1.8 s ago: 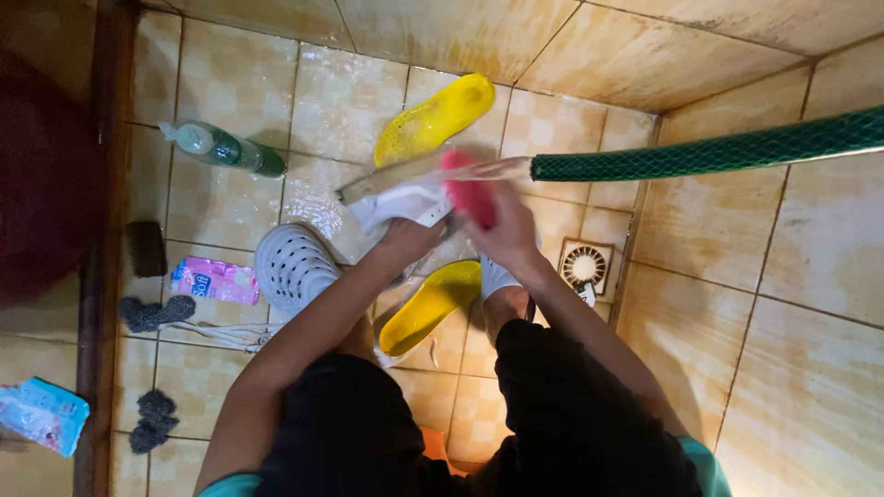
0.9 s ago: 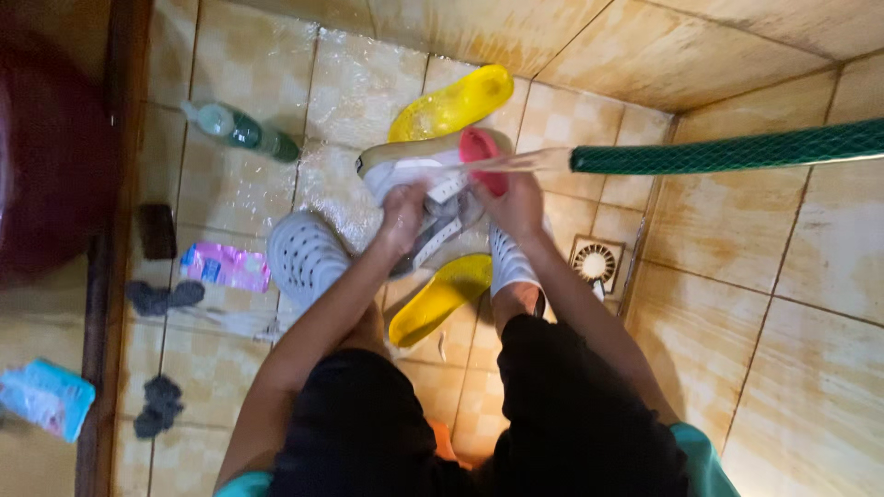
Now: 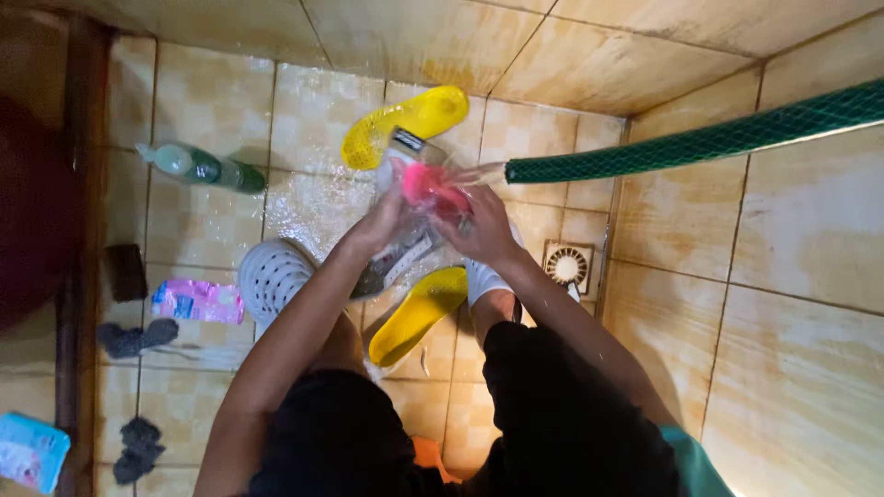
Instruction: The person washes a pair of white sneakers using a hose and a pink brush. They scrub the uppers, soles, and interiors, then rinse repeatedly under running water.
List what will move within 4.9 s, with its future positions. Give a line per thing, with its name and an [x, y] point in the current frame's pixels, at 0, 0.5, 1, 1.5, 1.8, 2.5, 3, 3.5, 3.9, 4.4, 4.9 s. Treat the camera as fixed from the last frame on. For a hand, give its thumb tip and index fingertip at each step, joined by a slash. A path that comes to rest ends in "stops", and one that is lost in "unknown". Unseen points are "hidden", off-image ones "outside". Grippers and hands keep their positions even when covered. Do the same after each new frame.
pink scrub brush: [434, 191] [438, 185] [410, 199] [409, 180] [460, 184] [459, 192] [404, 204] [444, 199] [434, 211] [386, 198] [394, 179]
white sneaker: [406, 166] [399, 163] [380, 178] [379, 188] [401, 197] [384, 200] [375, 180] [375, 180] [370, 180] [377, 175] [368, 192]
left hand: [393, 163]/[436, 176] [397, 172]/[442, 192] [379, 188]/[405, 180] [389, 194]/[404, 184] [371, 192]/[397, 185] [369, 204]/[388, 196] [338, 192]/[364, 183] [382, 197]/[383, 193] [383, 200]/[376, 174] [352, 186]/[375, 191] [345, 183]/[372, 188]
right hand: [439, 223]/[449, 190] [439, 219]/[454, 183] [415, 223]/[428, 184] [414, 209]/[418, 168] [445, 198]/[448, 184] [447, 203]/[459, 179] [404, 222]/[402, 187] [441, 201]/[448, 182] [430, 215]/[437, 192] [392, 214]/[389, 181] [385, 201]/[392, 166]

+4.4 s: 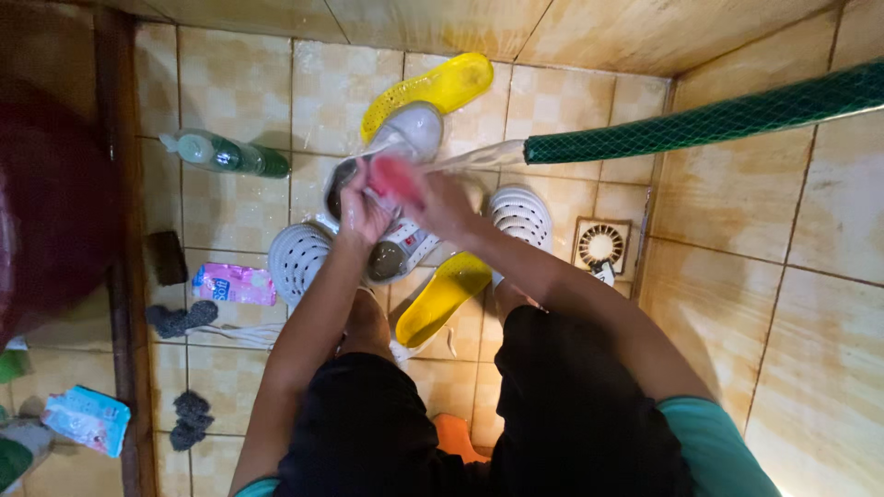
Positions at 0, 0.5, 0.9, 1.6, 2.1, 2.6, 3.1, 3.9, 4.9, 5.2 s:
pink scrub brush: [396, 179] [404, 160] [408, 153] [459, 161] [467, 214] [474, 207] [431, 185] [428, 175] [453, 159] [457, 159]
white sneaker: [387, 155] [378, 174] [383, 169] [365, 152] stops
white sneaker: [409, 244] [409, 244] [409, 244] [409, 244] [419, 232] [428, 222] [444, 149] [453, 145] [425, 185] [424, 172]
left hand: [362, 167]/[386, 171] [354, 164]/[382, 169] [388, 171]/[397, 164] [374, 157]/[338, 147] [411, 242]/[398, 245] [405, 220]/[418, 214] [392, 171]/[403, 159] [411, 172]/[413, 150] [403, 175]/[411, 163] [398, 173]/[403, 164]
right hand: [403, 196]/[399, 161] [395, 183]/[401, 146] [408, 182]/[416, 146] [447, 179]/[455, 158] [461, 224]/[469, 192] [468, 213]/[479, 186] [430, 207]/[434, 174] [437, 188]/[439, 154] [449, 185]/[451, 167] [448, 180]/[463, 144]

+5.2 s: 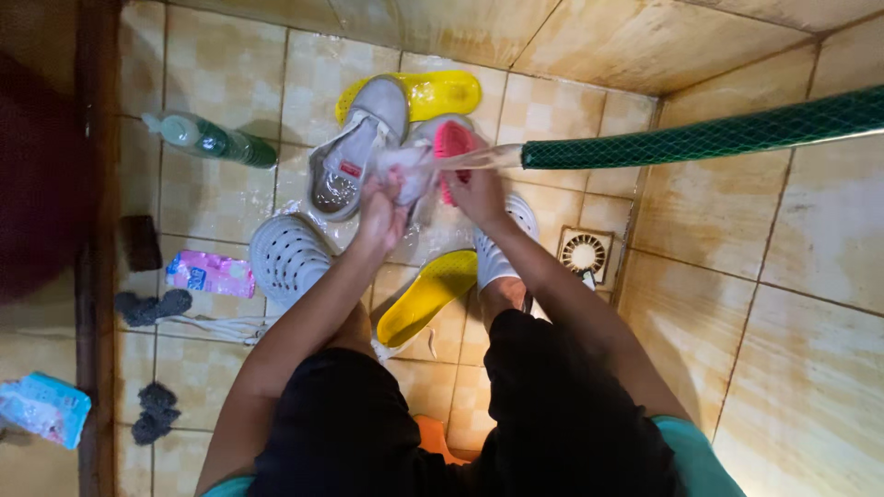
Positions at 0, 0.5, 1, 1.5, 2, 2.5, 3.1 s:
pink scrub brush: [452, 157] [453, 164] [457, 161] [449, 143] [430, 161] [439, 163] [439, 153]
white sneaker: [418, 168] [411, 192] [410, 182] [403, 188] [404, 195] stops
left hand: [392, 168]/[397, 160] [443, 181]/[421, 170] [415, 178]/[403, 162] [398, 224]/[409, 208] [376, 187]/[398, 185] [384, 199]/[393, 218] [397, 205]/[399, 233]
right hand: [441, 178]/[458, 143] [449, 178]/[464, 141] [444, 183]/[458, 152] [448, 169]/[452, 137] [422, 178]/[426, 147] [428, 177]/[435, 149] [434, 172]/[445, 144]

